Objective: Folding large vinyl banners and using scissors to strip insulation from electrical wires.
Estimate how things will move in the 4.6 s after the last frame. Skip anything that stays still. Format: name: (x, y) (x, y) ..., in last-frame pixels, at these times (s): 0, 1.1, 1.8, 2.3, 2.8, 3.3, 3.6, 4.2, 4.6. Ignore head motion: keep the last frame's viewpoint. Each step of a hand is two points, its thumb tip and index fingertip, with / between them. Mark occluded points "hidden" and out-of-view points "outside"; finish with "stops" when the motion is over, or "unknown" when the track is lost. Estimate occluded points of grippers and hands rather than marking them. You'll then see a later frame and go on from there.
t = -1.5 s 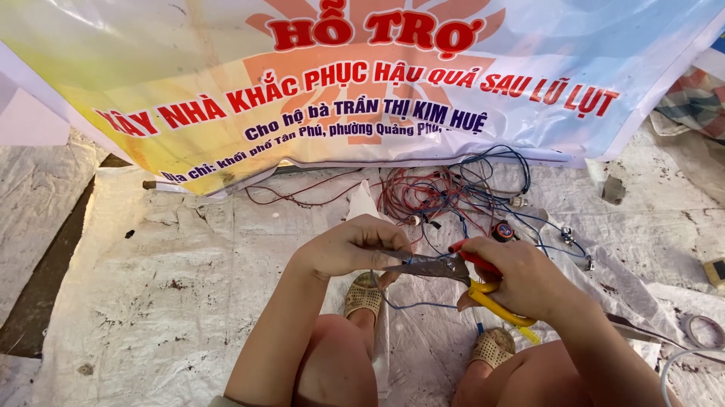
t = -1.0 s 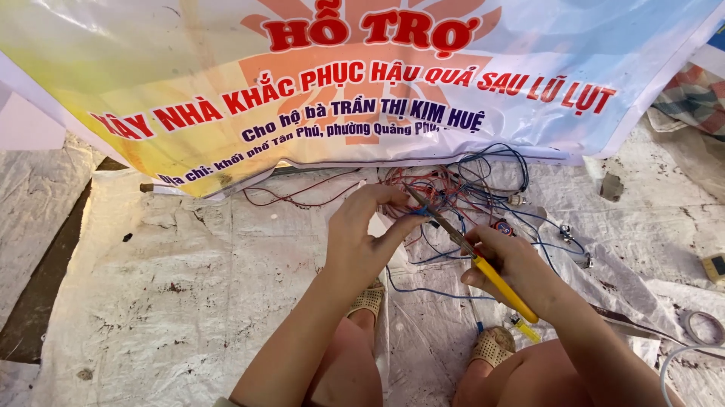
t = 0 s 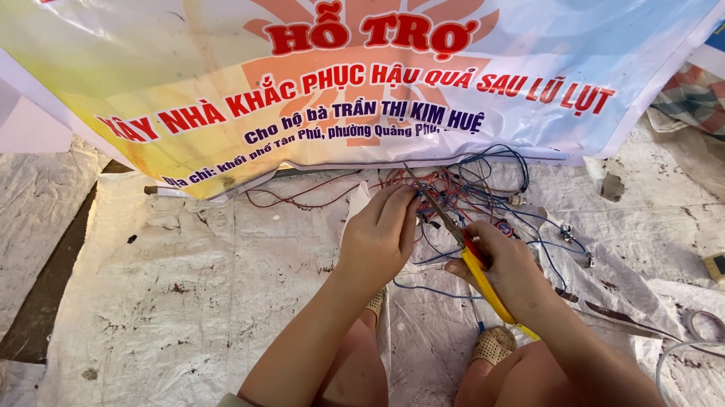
scissors with red and yellow handles: (462, 241) (464, 241) (485, 227) (483, 234) stops
length of blue wire: (402, 286) (425, 293) (423, 309) (424, 302) (428, 292) (427, 293) (421, 298) (421, 292) (425, 293)
left hand: (416, 201)/(416, 190) (413, 203)/(425, 206) (427, 217)/(439, 224) (435, 228)/(452, 225) (438, 219)/(429, 207) (425, 216)/(421, 210) (446, 233)/(416, 213) (453, 231)/(402, 231) (450, 238)/(409, 218)
right hand: (449, 264)/(461, 235) (448, 263)/(463, 223) (495, 235)/(496, 202) (485, 247)/(488, 211) (466, 261)/(472, 218) (472, 246)/(479, 210) (486, 258)/(484, 213) (472, 265)/(477, 220) (470, 257)/(488, 214)

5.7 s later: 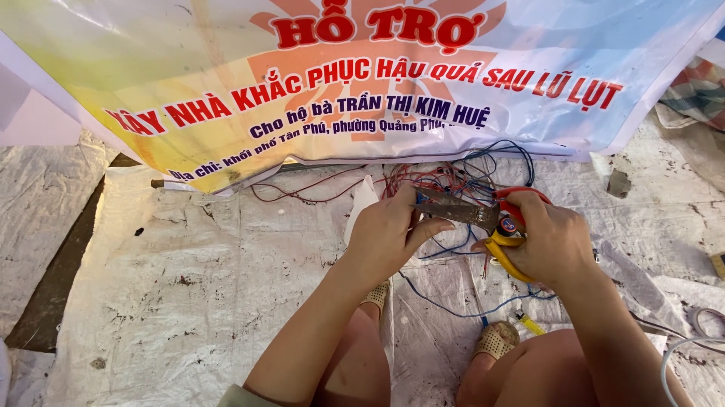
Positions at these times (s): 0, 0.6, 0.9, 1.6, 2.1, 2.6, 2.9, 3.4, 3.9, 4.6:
scissors with red and yellow handles: (491, 219) (486, 219) (482, 223) (481, 227) (482, 228) (481, 226) (471, 231) (481, 231) (487, 228) (488, 221)
length of blue wire: (417, 293) (415, 288) (416, 289) (416, 289) (418, 288) (419, 286) (416, 260) (409, 271) (407, 273) (407, 280)
left hand: (450, 225)/(414, 210) (446, 220)/(420, 208) (450, 216)/(417, 221) (452, 213)/(420, 232) (452, 217)/(420, 233) (450, 210)/(415, 235) (427, 200)/(381, 227) (437, 220)/(380, 227) (440, 232)/(382, 229) (443, 238)/(411, 224)
right hand: (479, 246)/(512, 195) (480, 241)/(508, 198) (486, 239)/(490, 205) (487, 248)/(484, 207) (490, 250)/(485, 207) (485, 248)/(486, 206) (458, 256)/(480, 212) (480, 261)/(493, 212) (494, 245)/(496, 207) (486, 241)/(507, 201)

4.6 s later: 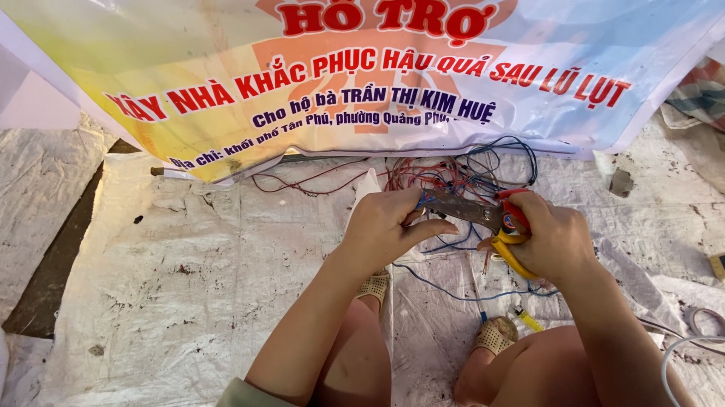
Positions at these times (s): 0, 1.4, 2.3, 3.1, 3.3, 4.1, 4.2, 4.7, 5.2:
left hand: (452, 233)/(419, 219) (453, 219)/(417, 219) (462, 217)/(422, 217) (463, 211)/(415, 224) (466, 209)/(411, 227) (467, 197)/(414, 214) (469, 196)/(416, 215) (470, 197)/(426, 209) (409, 171)/(424, 193)
right hand: (492, 238)/(514, 198) (486, 239)/(509, 200) (488, 242)/(498, 201) (468, 248)/(493, 205) (468, 245)/(494, 203) (460, 239)/(491, 203) (460, 237)/(491, 203) (465, 241)/(482, 209) (484, 226)/(502, 196)

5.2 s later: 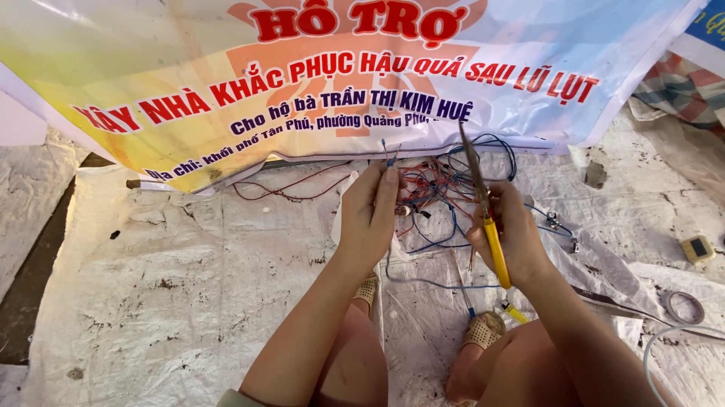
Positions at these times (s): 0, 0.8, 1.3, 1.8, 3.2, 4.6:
scissors with red and yellow handles: (486, 209) (473, 216) (480, 211) (480, 210) (473, 202) (464, 235)
length of blue wire: (394, 279) (393, 284) (397, 281) (399, 287) (416, 263) (403, 288)
left hand: (388, 172)/(405, 193) (396, 180)/(420, 186) (416, 192)/(431, 194) (432, 195)/(437, 192) (424, 171)/(423, 157) (414, 199)/(406, 225)
right hand: (466, 223)/(483, 193) (468, 238)/(482, 196) (482, 220)/(486, 190) (480, 219)/(486, 191) (477, 222)/(484, 186) (448, 258)/(454, 222)

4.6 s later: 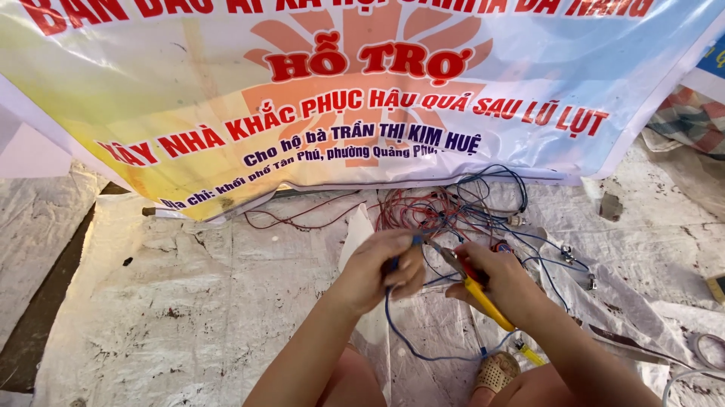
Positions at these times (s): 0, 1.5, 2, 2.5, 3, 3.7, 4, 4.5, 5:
scissors with red and yellow handles: (462, 271) (457, 253) (470, 254) (467, 250) (462, 248) (460, 253) (454, 254) (451, 252) (457, 245)
length of blue wire: (395, 330) (412, 313) (399, 325) (404, 309) (415, 316) (423, 289) (433, 272) (441, 278) (419, 307)
left hand: (407, 239)/(399, 264) (402, 222)/(410, 229) (407, 234)/(412, 246) (400, 221)/(409, 239) (403, 221)/(413, 238) (418, 228)/(409, 212) (425, 217)/(414, 210) (425, 206)/(423, 207) (412, 219)/(414, 226)
right hand: (446, 295)/(452, 257) (446, 267)/(466, 239) (482, 264)/(475, 235) (458, 279)/(480, 230) (447, 277)/(475, 227) (452, 275)/(465, 236) (442, 280)/(460, 249) (439, 274)/(453, 250) (459, 265)/(471, 233)

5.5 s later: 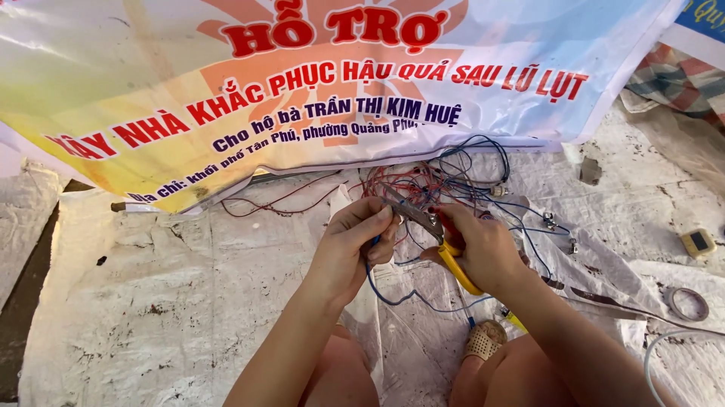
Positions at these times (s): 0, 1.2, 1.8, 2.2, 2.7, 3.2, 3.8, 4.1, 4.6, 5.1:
scissors with red and yellow handles: (438, 233) (448, 233) (437, 241) (424, 242) (426, 233) (429, 236) (439, 249) (439, 247) (443, 258) (446, 252)
length of blue wire: (392, 303) (403, 270) (402, 274) (402, 288) (406, 305) (396, 322) (374, 328) (377, 331) (381, 315) (379, 315)
left hand: (385, 208)/(388, 217) (404, 215)/(397, 206) (391, 206)/(391, 204) (383, 205)/(378, 208) (380, 217)/(377, 215) (379, 225)/(380, 229) (383, 255)/(387, 262) (386, 244)/(390, 252) (382, 234)/(396, 260) (379, 247)/(377, 276)
right hand: (428, 251)/(440, 214) (435, 252)/(440, 214) (420, 261)/(427, 230) (409, 262)/(425, 228) (418, 252)/(436, 219) (416, 252)/(437, 219) (437, 252)/(443, 218) (434, 255)/(435, 222) (434, 281)/(434, 245) (445, 271)/(434, 251)

